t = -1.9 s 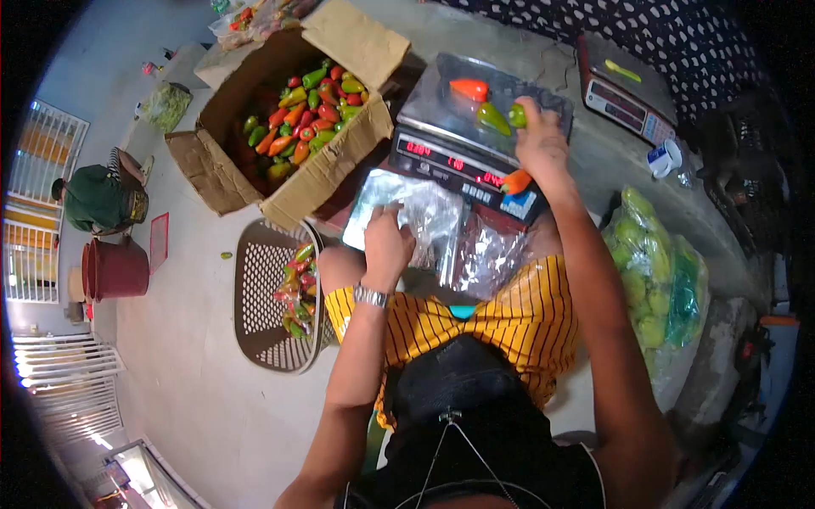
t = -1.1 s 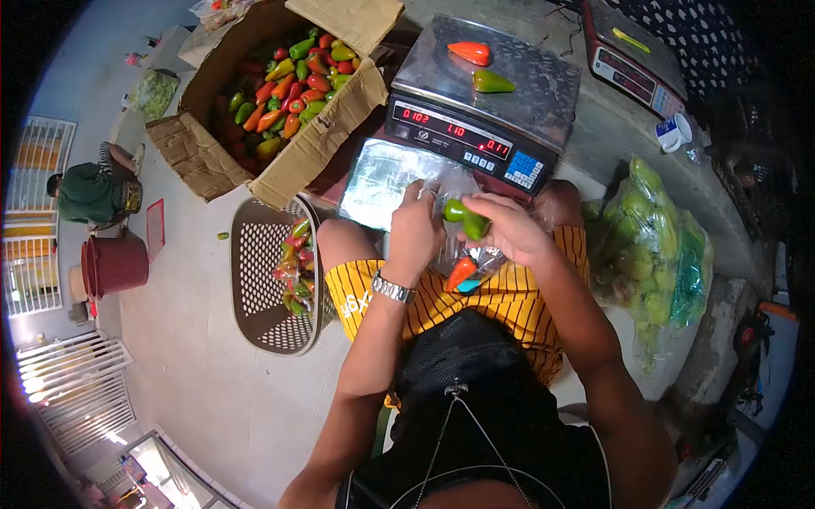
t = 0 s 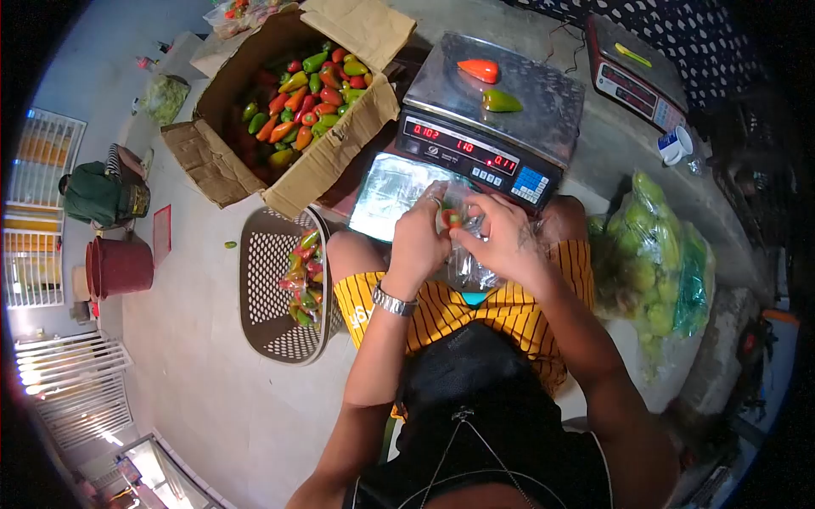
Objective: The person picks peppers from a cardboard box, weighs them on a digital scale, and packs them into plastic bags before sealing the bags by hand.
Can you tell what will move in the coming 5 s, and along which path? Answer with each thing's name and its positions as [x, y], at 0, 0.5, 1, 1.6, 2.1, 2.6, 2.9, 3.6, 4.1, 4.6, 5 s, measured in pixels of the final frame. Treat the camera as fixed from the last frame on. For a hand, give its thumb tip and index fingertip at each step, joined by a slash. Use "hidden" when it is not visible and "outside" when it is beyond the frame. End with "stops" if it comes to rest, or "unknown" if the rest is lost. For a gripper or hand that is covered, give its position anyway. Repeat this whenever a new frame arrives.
orange pepper: [450, 219] [435, 210] hidden hidden hidden hidden hidden hidden hidden hidden hidden
red and green pepper pair: [490, 85] [481, 83] [462, 214] hidden hidden hidden hidden hidden hidden hidden hidden
clear plastic bag for peppers: [461, 229] [453, 216] [455, 232] [421, 180] [453, 198] [459, 208] [456, 221] [447, 280] [427, 289] [503, 253] [475, 205]
left hand: [447, 229]/[443, 184] [442, 225]/[431, 177] [444, 231]/[437, 183] [411, 179]/[371, 158] [458, 149]/[453, 135] [474, 269]/[473, 222] [472, 273]/[472, 246] [432, 258]/[437, 280] [427, 263]/[432, 276] [458, 244]/[470, 235] [450, 221]/[452, 215]
right hand: [466, 226]/[472, 203] [490, 106]/[469, 84] [474, 196]/[449, 211] [482, 192]/[490, 179] [434, 220]/[432, 190] [423, 210]/[415, 211] [423, 223]/[416, 232] [574, 107]/[560, 114] [497, 227]/[507, 232] [476, 261]/[472, 279] [450, 288]/[448, 302]

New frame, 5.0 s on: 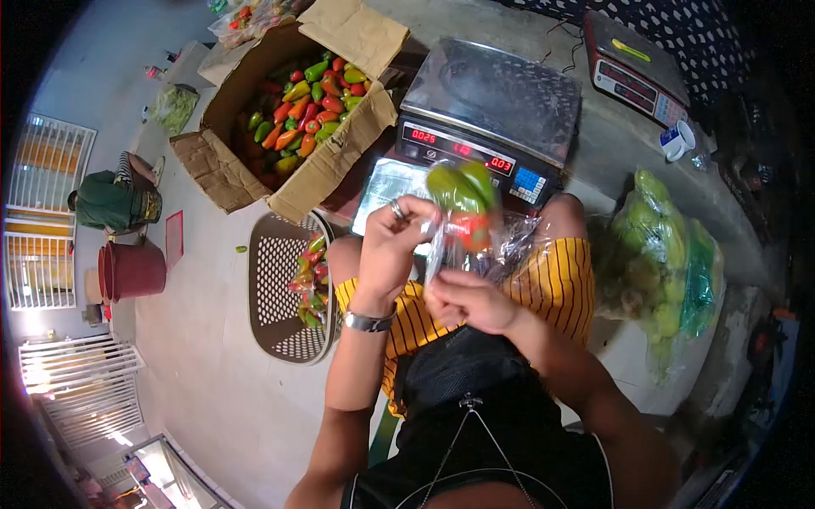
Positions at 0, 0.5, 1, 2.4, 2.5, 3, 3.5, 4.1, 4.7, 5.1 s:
clear plastic bag for peppers: [462, 206] [449, 298] [442, 232] [454, 214] [456, 221] [420, 275] [460, 282] [441, 280] [449, 265] [451, 230]
left hand: [437, 222]/[439, 216] [441, 253]/[440, 250] [443, 230]/[443, 226] [445, 216]/[442, 216] [447, 214]/[445, 214] [445, 236]/[454, 223] [455, 260]/[463, 252] [440, 247]/[444, 240] [441, 249]/[442, 246] [453, 241]/[449, 239]
right hand: [438, 286]/[438, 301] [454, 260]/[448, 263] [483, 218]/[476, 238] [466, 231]/[467, 231] [477, 209]/[478, 207] [473, 241]/[469, 229] [465, 250]/[463, 240] [454, 249]/[454, 241] [468, 246]/[472, 229] [461, 257]/[461, 241]

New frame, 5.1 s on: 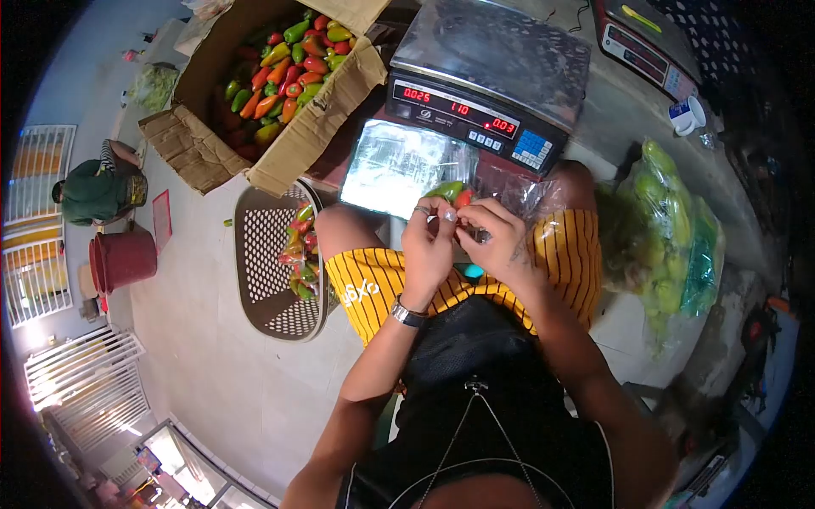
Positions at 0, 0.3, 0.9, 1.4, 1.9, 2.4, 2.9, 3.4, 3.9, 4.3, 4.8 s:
clear plastic bag for peppers: [450, 199] [453, 190] [456, 193] [462, 196] [472, 199] stops
left hand: [452, 211]/[448, 209] [445, 215]/[443, 210] [440, 223]/[440, 215] [447, 221]/[449, 215] [448, 218]/[451, 216] [453, 222]/[457, 218] [459, 230]/[461, 223] [462, 237]/[464, 232] [451, 228]/[453, 224] stops
right hand: [461, 229]/[462, 211] [458, 223]/[461, 206] [453, 231]/[455, 218] [461, 220]/[465, 213] [463, 218]/[463, 216] [466, 225]/[470, 223] [468, 222]/[465, 225] [469, 222]/[467, 229] [473, 231]/[471, 219] [464, 227]/[462, 216] [467, 221]/[467, 213]

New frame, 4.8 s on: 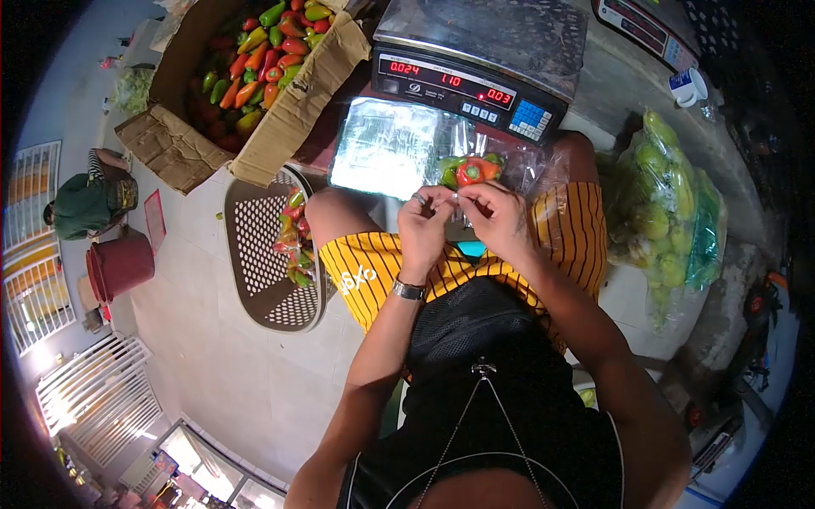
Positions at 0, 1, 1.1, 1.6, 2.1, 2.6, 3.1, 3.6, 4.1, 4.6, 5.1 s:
clear plastic bag for peppers: [470, 172] [470, 176] [470, 175] [470, 171] [474, 171] [475, 174] [470, 178] [432, 212] [297, 270] stops
empty clear plastic bag: hidden hidden hidden hidden hidden hidden hidden hidden [509, 238] [522, 212] [495, 192]
left hand: [450, 200]/[449, 195] [456, 200]/[438, 192] [455, 200]/[438, 193] [460, 196]/[447, 191] [461, 193]/[445, 191] [464, 196]/[448, 192] [465, 200]/[470, 187] [412, 212]/[419, 212] [275, 232]/[275, 234] [517, 261]/[495, 187] [467, 197]/[468, 193]
right hand: [465, 199]/[465, 190] [470, 206]/[472, 195] [469, 205]/[471, 195] [473, 194]/[475, 187] [477, 192]/[480, 182] [482, 198]/[480, 188] [482, 200]/[479, 193] [455, 176]/[460, 175] [527, 229]/[532, 222] [528, 172]/[539, 177] [506, 154]/[508, 151]

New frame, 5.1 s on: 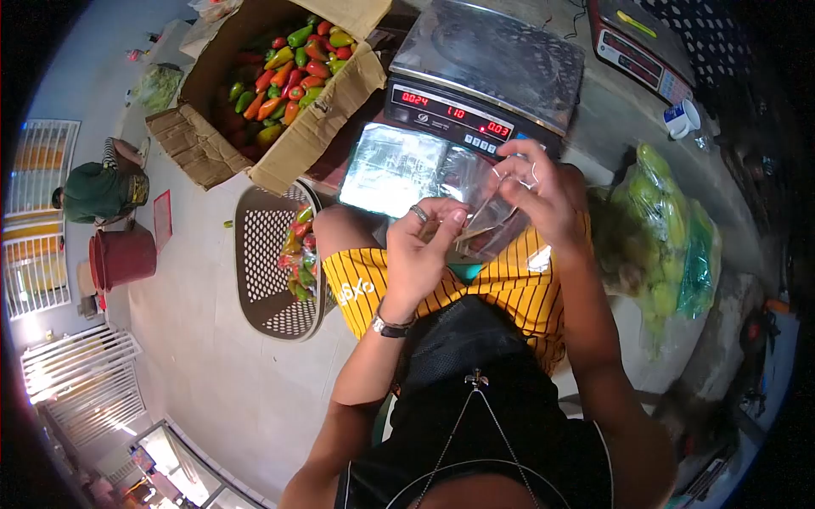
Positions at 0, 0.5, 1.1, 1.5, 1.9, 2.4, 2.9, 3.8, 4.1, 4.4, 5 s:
empty clear plastic bag: [485, 210] [445, 219] [457, 217] [462, 243] [464, 238] [469, 232] stops
left hand: [460, 213]/[461, 211] [444, 210]/[437, 181] [450, 207]/[436, 213] [448, 228]/[444, 225] [463, 222]/[467, 222] [464, 231]/[458, 235] [440, 229]/[429, 232] [445, 211]/[448, 221] [452, 219]/[441, 215] [441, 211]/[446, 215] [442, 219]/[433, 216]
right hand: [496, 176]/[499, 175] [461, 191]/[462, 188] [475, 189]/[495, 168] [464, 237]/[465, 232] [473, 223]/[474, 216] [484, 224]/[485, 225] [497, 210]/[506, 214] [476, 214]/[491, 202] [484, 211]/[481, 199] [477, 217]/[486, 209] [483, 213]/[498, 212]

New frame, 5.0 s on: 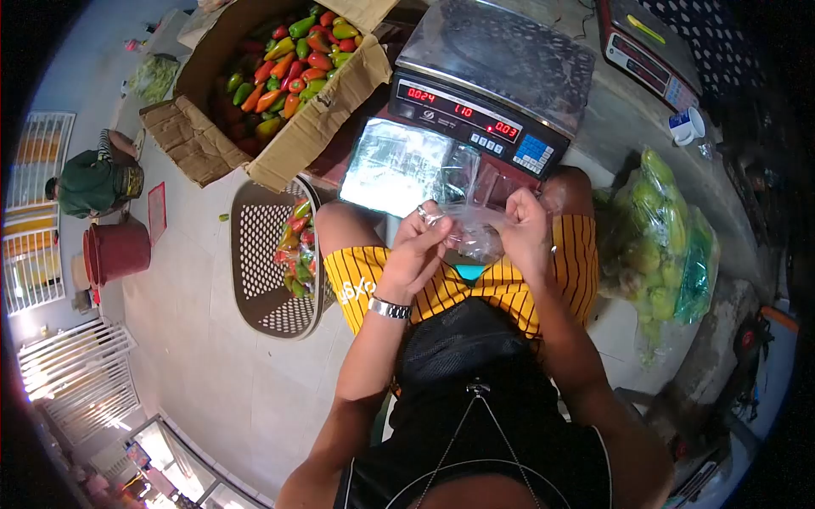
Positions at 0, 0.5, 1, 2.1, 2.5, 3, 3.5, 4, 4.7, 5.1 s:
empty clear plastic bag: [472, 230] [460, 224] [448, 211] [371, 190] [372, 186] [372, 186] [370, 184] [374, 184] [377, 187] [380, 188]
handful of red and green peppers: hidden hidden hidden [294, 78] [294, 89] [293, 90] [287, 72] [501, 43] [493, 45] [489, 44]
left hand: [451, 222]/[441, 218] [433, 224]/[441, 219] [446, 226]/[441, 211] [364, 205]/[352, 197] [361, 198]/[353, 184] [358, 198]/[358, 191] [360, 195]/[358, 188] [360, 199]/[357, 191] stops
right hand: [489, 216]/[505, 215] [477, 219]/[482, 205] [462, 226]/[462, 200] [299, 83]/[292, 60] [311, 107]/[289, 92] [310, 110]/[296, 89] [279, 95]/[283, 65] [505, 67]/[488, 27] [477, 52]/[489, 32] [471, 58]/[487, 34]

